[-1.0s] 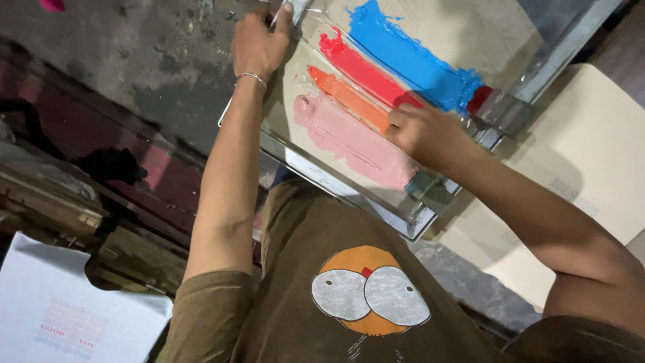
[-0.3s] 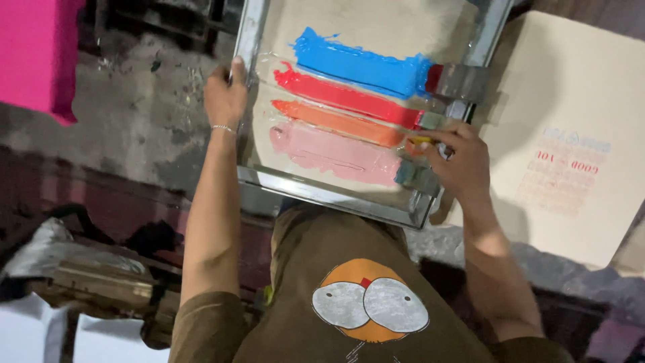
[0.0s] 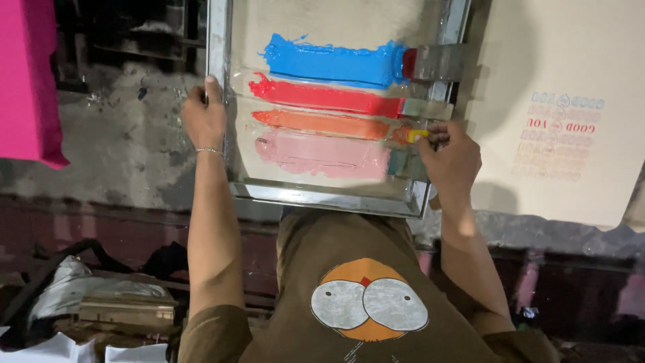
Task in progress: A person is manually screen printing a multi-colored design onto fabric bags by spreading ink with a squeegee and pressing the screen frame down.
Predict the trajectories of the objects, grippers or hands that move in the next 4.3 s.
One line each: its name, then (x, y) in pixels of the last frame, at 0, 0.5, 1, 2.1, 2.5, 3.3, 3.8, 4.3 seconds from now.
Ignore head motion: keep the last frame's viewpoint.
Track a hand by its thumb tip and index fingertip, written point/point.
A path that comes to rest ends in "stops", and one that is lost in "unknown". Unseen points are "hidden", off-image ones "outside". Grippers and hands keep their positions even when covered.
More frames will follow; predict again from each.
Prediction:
metal screen printing frame: (338, 61) (334, 61) (331, 60) (333, 68) (329, 64) (329, 65) (334, 55) (329, 49)
dark green squeegee: (406, 164) (406, 164) (391, 162) (335, 157) (362, 167) (328, 158) (379, 155) (409, 167)
left hand: (208, 79)/(214, 94) (206, 77)/(213, 96) (206, 79)/(213, 98) (215, 92)/(217, 98) (208, 86)/(214, 96) (211, 86)/(216, 97) (210, 79)/(216, 100) (192, 106)/(204, 120)
right hand: (417, 138)/(429, 133) (422, 158)/(442, 155) (380, 165)/(391, 156) (336, 152)/(321, 166) (365, 157)/(344, 174) (322, 150)/(313, 161) (395, 156)/(364, 160) (407, 163)/(428, 157)

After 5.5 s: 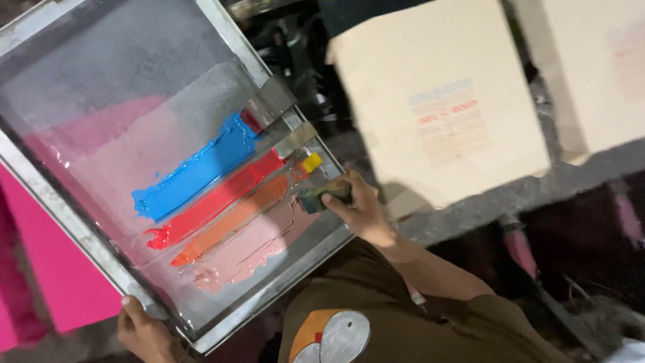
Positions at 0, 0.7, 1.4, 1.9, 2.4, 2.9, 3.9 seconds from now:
metal screen printing frame: (166, 161) (325, 126) (316, 132) (305, 134) (318, 139) (316, 134) (331, 130)
dark green squeegee: (324, 196) (426, 200) (408, 210) (400, 203) (403, 204) (397, 199) (415, 195)
left hand: (126, 300)/(149, 308) (239, 204)/(245, 220) (223, 207)/(229, 224) (212, 227)/(220, 219) (303, 266)/(296, 263) (302, 265)/(298, 264) (295, 273)/(297, 276)
right hand: (326, 200)/(331, 187) (431, 202)/(431, 198) (413, 209)/(411, 210) (399, 202)/(405, 182) (409, 200)/(406, 193) (405, 195)/(403, 196) (424, 196)/(425, 193)

